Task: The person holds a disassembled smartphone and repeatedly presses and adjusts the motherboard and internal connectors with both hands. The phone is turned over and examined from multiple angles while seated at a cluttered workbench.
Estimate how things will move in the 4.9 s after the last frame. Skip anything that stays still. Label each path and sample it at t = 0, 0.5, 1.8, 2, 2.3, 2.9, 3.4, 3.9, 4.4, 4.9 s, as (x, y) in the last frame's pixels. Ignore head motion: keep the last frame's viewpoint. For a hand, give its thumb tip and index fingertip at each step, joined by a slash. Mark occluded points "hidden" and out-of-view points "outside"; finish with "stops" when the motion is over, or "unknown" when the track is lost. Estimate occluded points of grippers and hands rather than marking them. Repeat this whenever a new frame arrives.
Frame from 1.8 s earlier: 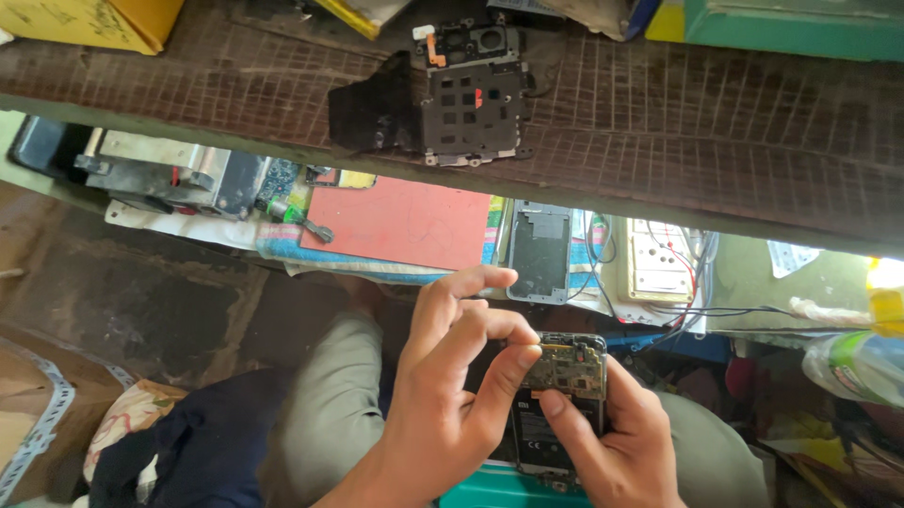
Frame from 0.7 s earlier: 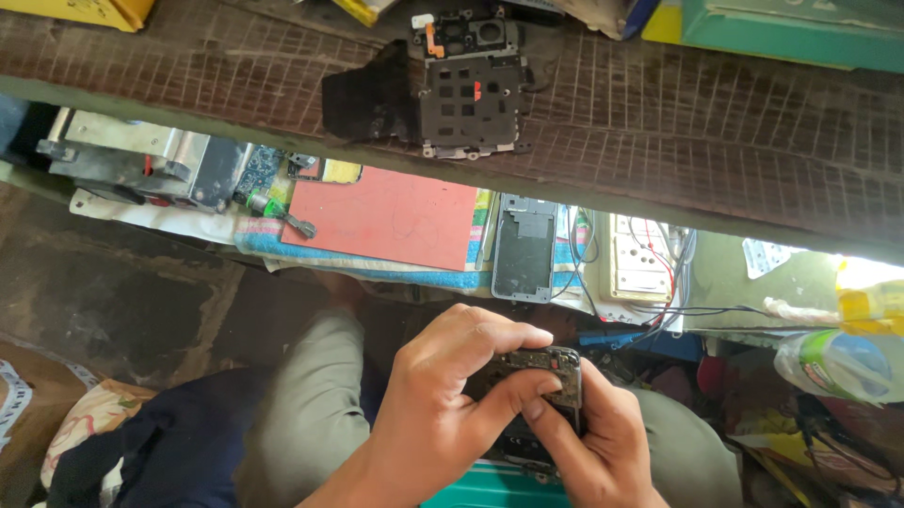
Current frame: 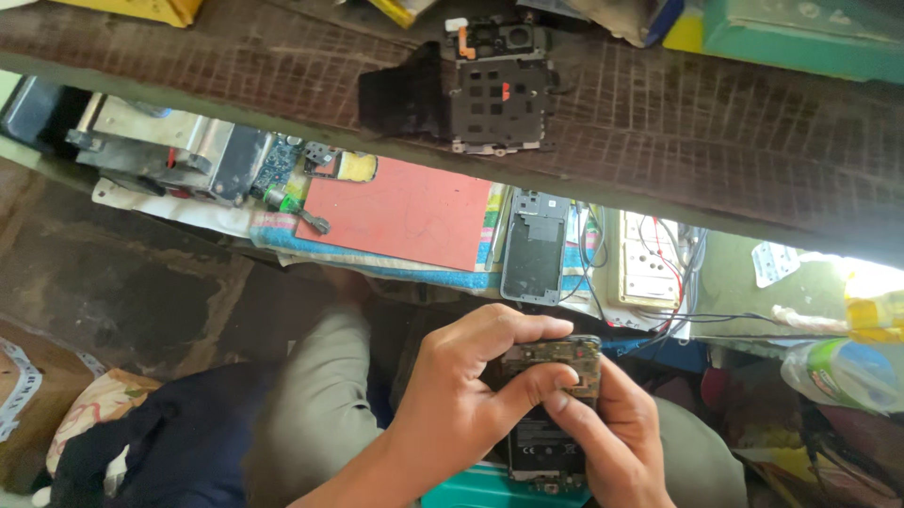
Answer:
opened smartphone with exposed motherboard and battery: (551, 411) (566, 402) (566, 402) (575, 398) (560, 396) (568, 392) (565, 387) (569, 413) (561, 400) (578, 405)
left hand: (567, 376)/(558, 325) (565, 388)/(569, 339) (564, 369)/(572, 344) (568, 379)/(575, 343) (562, 370)/(560, 336) (573, 389)/(575, 364) (573, 383)/(574, 356) (566, 375)/(562, 329) (551, 364)/(543, 320) (553, 400)/(557, 318)
right hand: (561, 397)/(547, 352) (577, 403)/(575, 361) (576, 397)/(574, 366) (581, 406)/(585, 364) (557, 400)/(565, 355) (600, 392)/(579, 359) (596, 386)/(578, 352) (625, 357)/(599, 326) (591, 371)/(574, 338) (616, 372)/(592, 339)

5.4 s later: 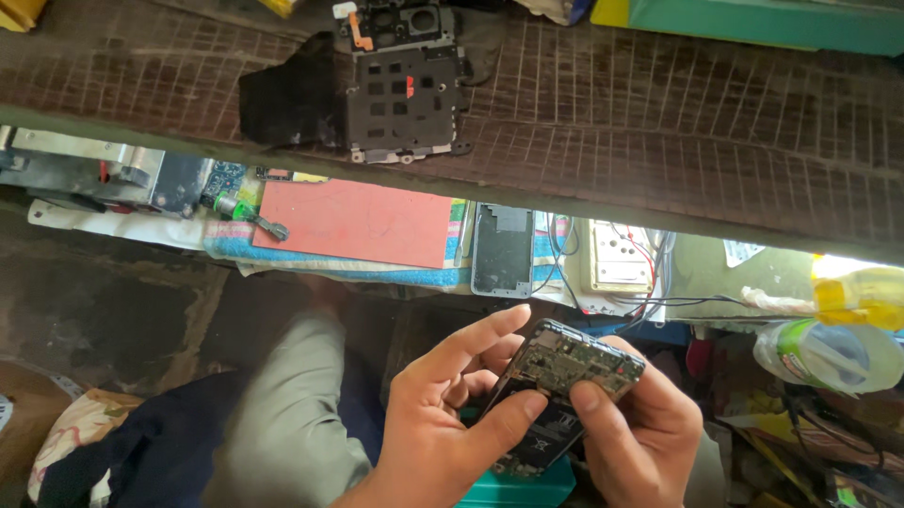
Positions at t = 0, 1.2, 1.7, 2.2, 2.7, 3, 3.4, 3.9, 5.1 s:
opened smartphone with exposed motherboard and battery: (557, 397) (552, 391) (552, 387) (542, 381) (543, 380) (550, 379) (554, 384) (560, 390) (555, 377)
left hand: (533, 403)/(519, 313) (531, 394)/(528, 333) (530, 390)/(529, 339) (518, 378)/(505, 324) (518, 384)/(509, 330) (524, 391)/(510, 345) (526, 402)/(510, 358) (529, 406)/(513, 364) (523, 393)/(512, 341)
right hand: (585, 388)/(581, 347) (567, 389)/(571, 362) (564, 387)/(569, 363) (550, 398)/(573, 321) (552, 397)/(573, 325) (557, 396)/(574, 333) (562, 401)/(561, 370) (558, 409)/(564, 371) (559, 397)/(561, 357)

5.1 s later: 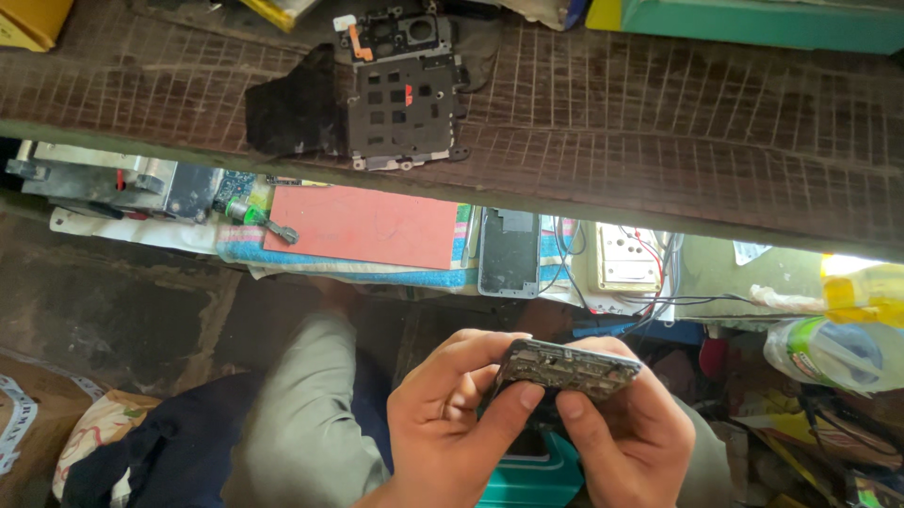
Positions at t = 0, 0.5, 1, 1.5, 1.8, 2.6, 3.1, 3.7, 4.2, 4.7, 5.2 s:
opened smartphone with exposed motherboard and battery: (562, 377) (567, 383) (591, 424) (581, 415) (574, 391) (568, 380) (563, 374) (562, 373) stops
left hand: (530, 393)/(519, 342) (533, 399)/(521, 350) (549, 424)/(530, 381) (545, 414)/(525, 365) (537, 405)/(521, 347) (531, 388)/(522, 335) (526, 383)/(517, 329) (534, 373)/(518, 325) (532, 376)/(518, 320) (527, 371)/(512, 312) (535, 377)/(521, 316)
right hand: (567, 397)/(569, 357) (566, 402)/(581, 360) (565, 419)/(596, 388) (567, 413)/(594, 382) (568, 410)/(593, 368) (567, 399)/(590, 361) (562, 391)/(583, 360) (565, 385)/(583, 348) (568, 385)/(589, 340) (563, 378)/(582, 319) (566, 376)/(587, 322)

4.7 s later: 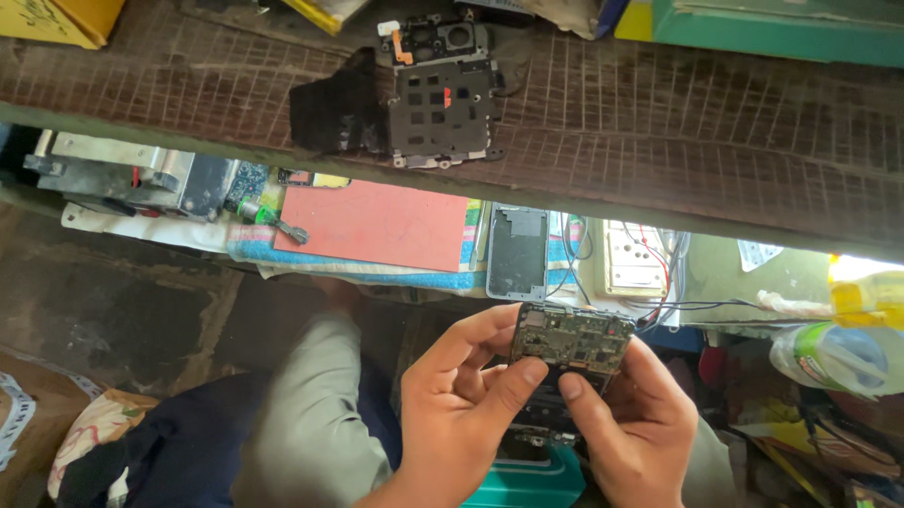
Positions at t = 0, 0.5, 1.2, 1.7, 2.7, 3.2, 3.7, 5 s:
left hand: (535, 373)/(521, 314) (544, 378)/(530, 318) (546, 382)/(525, 323) (543, 373)/(527, 308) (519, 367)/(532, 330) (524, 365)/(533, 328) (521, 354)/(532, 324) (551, 391)/(546, 330)
right hand: (570, 381)/(588, 323) (573, 379)/(593, 326) (571, 395)/(595, 345) (569, 384)/(590, 334) (593, 384)/(612, 324) (590, 390)/(619, 330) (579, 401)/(608, 352) (603, 362)/(601, 292)

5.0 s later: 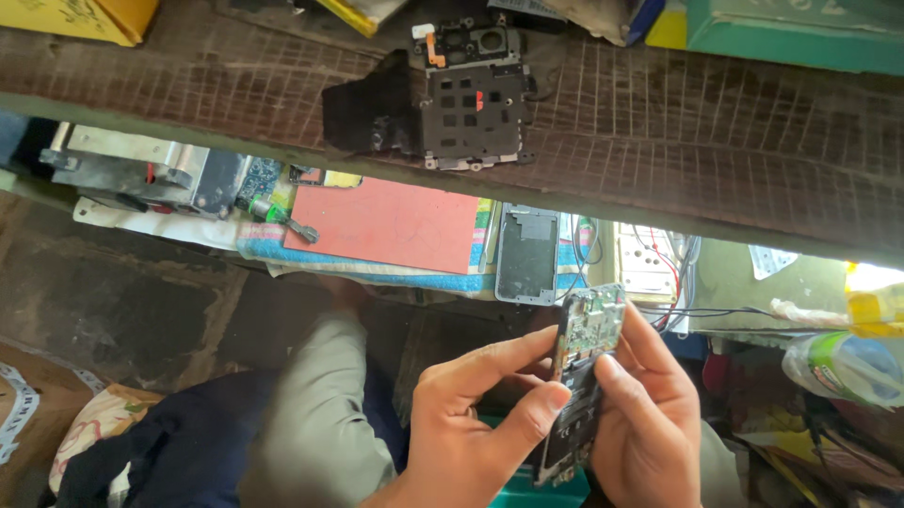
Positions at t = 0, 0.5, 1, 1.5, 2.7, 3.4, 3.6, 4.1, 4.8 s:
left hand: (557, 396)/(553, 334) (549, 395)/(566, 344) (551, 403)/(566, 368) (549, 398)/(559, 375) (545, 391)/(557, 375) stops
right hand: (609, 368)/(608, 298) (607, 366)/(587, 301) (618, 368)/(609, 297) (624, 366)/(625, 295) (616, 358)/(616, 287) stops

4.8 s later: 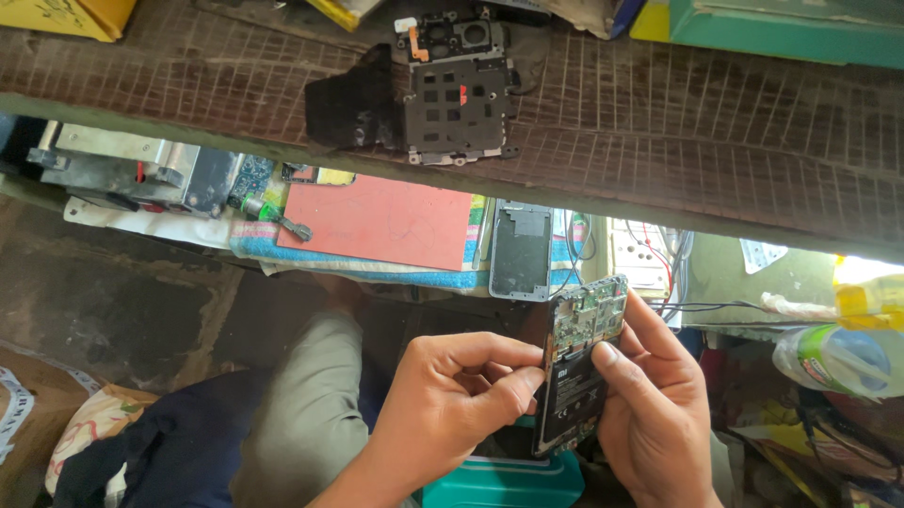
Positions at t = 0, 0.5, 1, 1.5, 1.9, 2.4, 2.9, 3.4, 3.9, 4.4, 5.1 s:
left hand: (533, 381)/(548, 364) (535, 382)/(550, 364) (533, 381)/(548, 364) (533, 381)/(548, 364) (531, 376)/(543, 359) (520, 361)/(533, 353) (519, 360)/(532, 358) (520, 358)/(532, 358) (516, 352)/(530, 352) (516, 349)/(530, 347) (523, 352)/(536, 347)
right hand: (606, 353)/(611, 284) (608, 350)/(612, 284) (608, 352)/(612, 283) (608, 350)/(611, 284) (603, 348)/(604, 279) (590, 343)/(595, 282) (589, 345)/(594, 285) (592, 347)/(598, 285) (589, 345)/(600, 287) (590, 345)/(602, 288) (600, 345)/(612, 290)

